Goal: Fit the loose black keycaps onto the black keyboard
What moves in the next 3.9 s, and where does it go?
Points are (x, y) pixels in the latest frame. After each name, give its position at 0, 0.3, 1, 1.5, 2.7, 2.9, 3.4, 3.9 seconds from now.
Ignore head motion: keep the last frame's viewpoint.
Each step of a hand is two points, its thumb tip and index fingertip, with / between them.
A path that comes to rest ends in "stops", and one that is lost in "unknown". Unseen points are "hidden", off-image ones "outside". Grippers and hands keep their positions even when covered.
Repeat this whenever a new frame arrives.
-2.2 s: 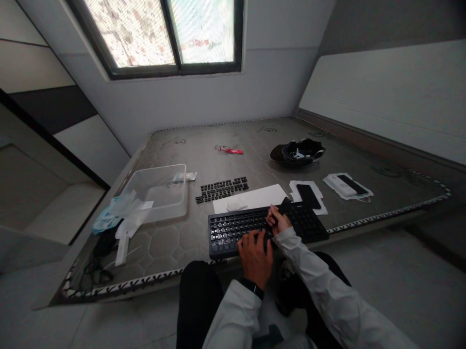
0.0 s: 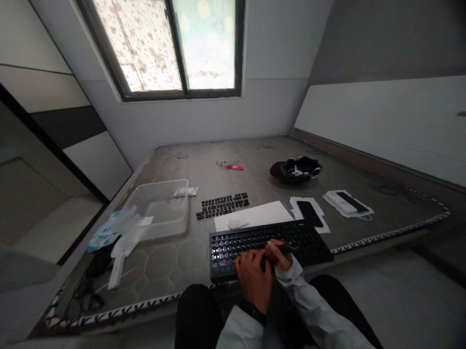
black keycap puller tool: (282, 249) (280, 243) (280, 239) (278, 243) (269, 261) (269, 261) (258, 260) (257, 249)
small black keycap: hidden hidden hidden hidden (250, 252) (244, 255) (241, 252) (240, 257)
left hand: (266, 260)/(268, 255) (259, 258)/(263, 255) (258, 260)/(263, 256) (256, 259)/(256, 254) (247, 253)/(247, 249) (236, 252)/(240, 247) (238, 254)/(238, 246) (233, 257)/(235, 256)
right hand: (269, 243)/(274, 258) (266, 238)/(270, 253) (268, 235)/(272, 250) (265, 236)/(269, 253) (256, 256)/(256, 252) (254, 258)/(254, 250) (245, 257)/(242, 250) (241, 256)/(242, 254)

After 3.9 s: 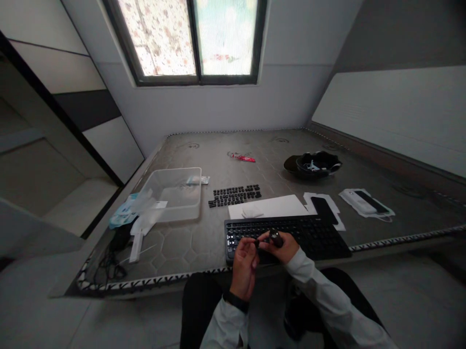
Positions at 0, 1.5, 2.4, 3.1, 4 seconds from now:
black keycap puller tool: (275, 238) (246, 192) (247, 192) hidden (322, 225)
left hand: (252, 243)/(252, 242) (249, 240)/(257, 246) (254, 243)/(261, 249) (268, 262)/(275, 262) (295, 258)/(291, 242)
right hand: (259, 243)/(258, 241) (248, 201)/(251, 198) (247, 201)/(250, 199) unknown

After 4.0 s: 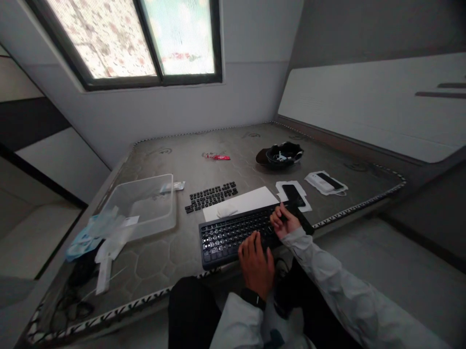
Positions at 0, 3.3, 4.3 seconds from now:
black keycap puller tool: (283, 213) (276, 230) (267, 230)
left hand: (266, 249)/(261, 234) (259, 240)/(261, 235) (252, 237)/(253, 234)
right hand: (280, 204)/(280, 216) (263, 225)/(267, 238) (265, 219)/(271, 233)

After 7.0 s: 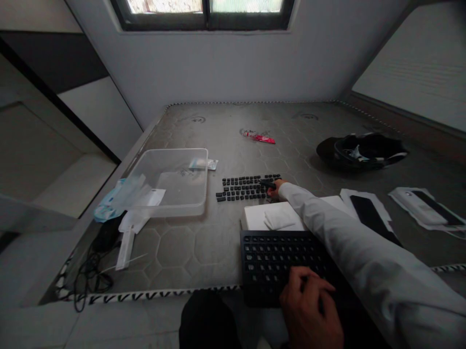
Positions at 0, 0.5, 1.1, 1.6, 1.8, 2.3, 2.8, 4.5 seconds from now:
black keycap puller tool: (268, 183) (270, 180) (367, 206) outside outside (439, 267) (432, 271) hidden
left hand: (314, 294)/(332, 294) (314, 294)/(333, 295) (319, 295)/(336, 301) (359, 311)/(372, 300) (368, 312)/(374, 287) (366, 310)/(368, 282) (363, 309)/(366, 283) (357, 291)/(359, 283)
right hand: (271, 195)/(270, 193) (270, 191)/(270, 190) (348, 203)/(338, 206) outside/(447, 284) outside/(434, 278) (429, 258)/(405, 269) (421, 264)/(397, 270) unknown

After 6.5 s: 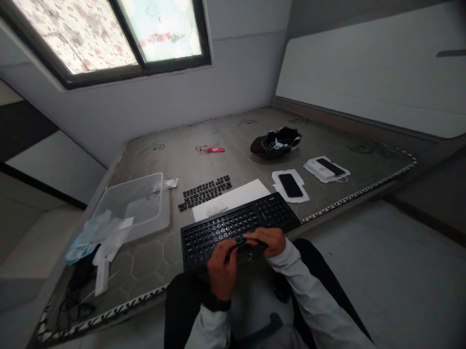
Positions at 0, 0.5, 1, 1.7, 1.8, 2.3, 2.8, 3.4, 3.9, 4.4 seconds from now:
black keycap puller tool: (258, 248) (224, 290) (225, 300) (221, 315) (221, 320) (222, 324) (222, 329) (220, 316) (237, 278) (246, 194)
wide black keycap: (241, 241) (210, 277) (211, 290) (207, 302) (207, 304) (208, 313) (209, 321) (209, 308) (219, 280) (232, 201)
left hand: (234, 248)/(237, 246) (210, 287)/(206, 284) (204, 300)/(204, 290) (200, 320)/(206, 309) (201, 324)/(208, 312) (201, 338)/(208, 325) (204, 333)/(206, 322) (208, 322)/(207, 312) (199, 308)/(206, 304) (214, 288)/(220, 293)
right hand: (248, 242)/(243, 238) (218, 284)/(213, 275) (222, 294)/(217, 291) (221, 313)/(213, 304) (222, 316)/(213, 306) (222, 319)/(213, 313) (217, 322)/(212, 312) (218, 309)/(212, 303) (221, 289)/(223, 278) (234, 206)/(236, 198)

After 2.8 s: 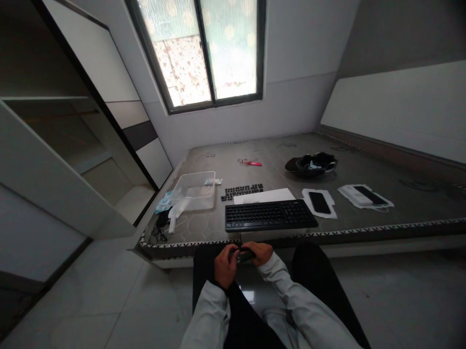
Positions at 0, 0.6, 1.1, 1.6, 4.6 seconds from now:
black keycap puller tool: (246, 257) (245, 255) (260, 234) (275, 188) (276, 172)
wide black keycap: (240, 249) (239, 246) (248, 233) (264, 191) hidden
left hand: (237, 251)/(238, 249) (239, 249)/(238, 248) (235, 241)/(238, 245) (243, 241)/(246, 247) (244, 239)/(248, 243)
right hand: (244, 252)/(242, 247) (244, 250)/(241, 247) (249, 236)/(250, 233) (265, 194)/(267, 191) (272, 175)/(274, 178)

